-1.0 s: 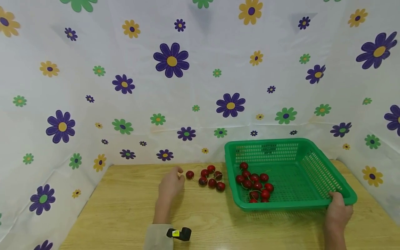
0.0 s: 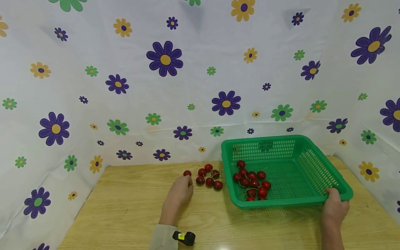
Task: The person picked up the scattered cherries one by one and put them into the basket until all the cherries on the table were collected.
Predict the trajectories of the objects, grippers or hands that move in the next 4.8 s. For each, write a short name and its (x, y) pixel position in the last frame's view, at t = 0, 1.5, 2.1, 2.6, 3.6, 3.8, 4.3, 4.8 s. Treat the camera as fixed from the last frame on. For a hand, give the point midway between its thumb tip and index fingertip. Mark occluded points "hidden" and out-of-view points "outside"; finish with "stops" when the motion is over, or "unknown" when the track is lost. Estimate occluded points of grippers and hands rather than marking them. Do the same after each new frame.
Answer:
red cherry: (187, 174) (196, 158) (246, 144) (263, 158) (255, 169) stops
left hand: (186, 182) (186, 166) (227, 152) (243, 160) (240, 167) (240, 167) (244, 155) (228, 158)

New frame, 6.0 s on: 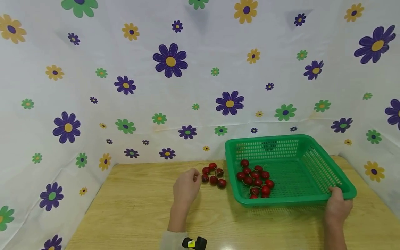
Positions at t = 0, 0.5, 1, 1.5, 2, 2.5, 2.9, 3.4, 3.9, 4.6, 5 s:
red cherry: (206, 171) (206, 171) (206, 171) (205, 170) (204, 170) (203, 169) (210, 163) (220, 159) (247, 181) (245, 191) (246, 195)
left hand: (195, 173) (201, 176) (201, 177) (200, 176) (197, 175) (193, 171) (198, 166) (206, 162) (230, 176) (233, 182) (233, 182)

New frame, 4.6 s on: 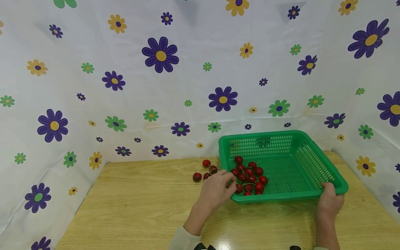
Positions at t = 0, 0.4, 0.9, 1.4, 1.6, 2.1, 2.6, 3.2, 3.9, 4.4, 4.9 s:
red cherry: (197, 177) (197, 177) (197, 177) (197, 177) (197, 177) (197, 177) (197, 177) (197, 177) (192, 181) (192, 181) (185, 173)
left hand: (227, 180) (226, 180) (227, 179) (210, 167) (199, 165) (191, 168) (190, 172) (186, 179) (179, 182) stops

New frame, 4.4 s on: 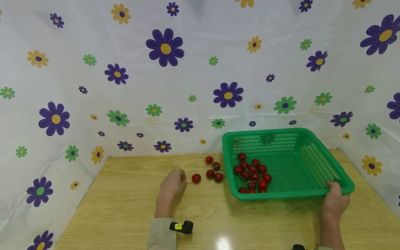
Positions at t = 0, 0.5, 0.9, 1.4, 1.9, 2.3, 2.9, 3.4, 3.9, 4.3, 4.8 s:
red cherry: (196, 178) (190, 171) (192, 170) (202, 162) (216, 156) (232, 161) (238, 171) (239, 173) (247, 176) stops
left hand: (180, 178) (179, 179) (182, 171) (189, 162) (202, 160) (217, 166) (222, 171) (224, 171) (232, 173) stops

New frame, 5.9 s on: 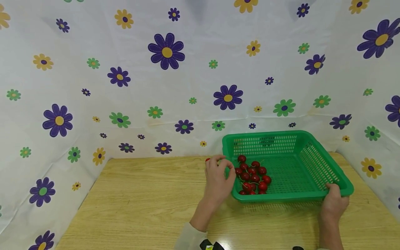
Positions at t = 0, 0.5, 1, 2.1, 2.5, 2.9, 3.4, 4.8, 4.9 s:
left hand: (224, 167) (208, 163) (198, 162) (216, 171) (216, 171) (216, 171) (215, 171) (204, 166) (204, 166)

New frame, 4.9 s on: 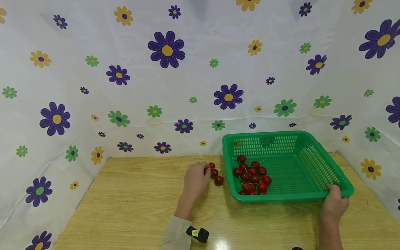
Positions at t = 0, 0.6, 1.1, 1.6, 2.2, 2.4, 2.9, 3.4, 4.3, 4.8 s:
pair of red cherries: (211, 166) (211, 169) (210, 173) (210, 174) (207, 165) (210, 161) (235, 158) (274, 155) (272, 171) (272, 170)
left hand: (203, 166) (200, 169) (197, 172) (198, 170) (196, 160) (199, 157) (221, 152) (256, 151) (257, 173) (256, 170)

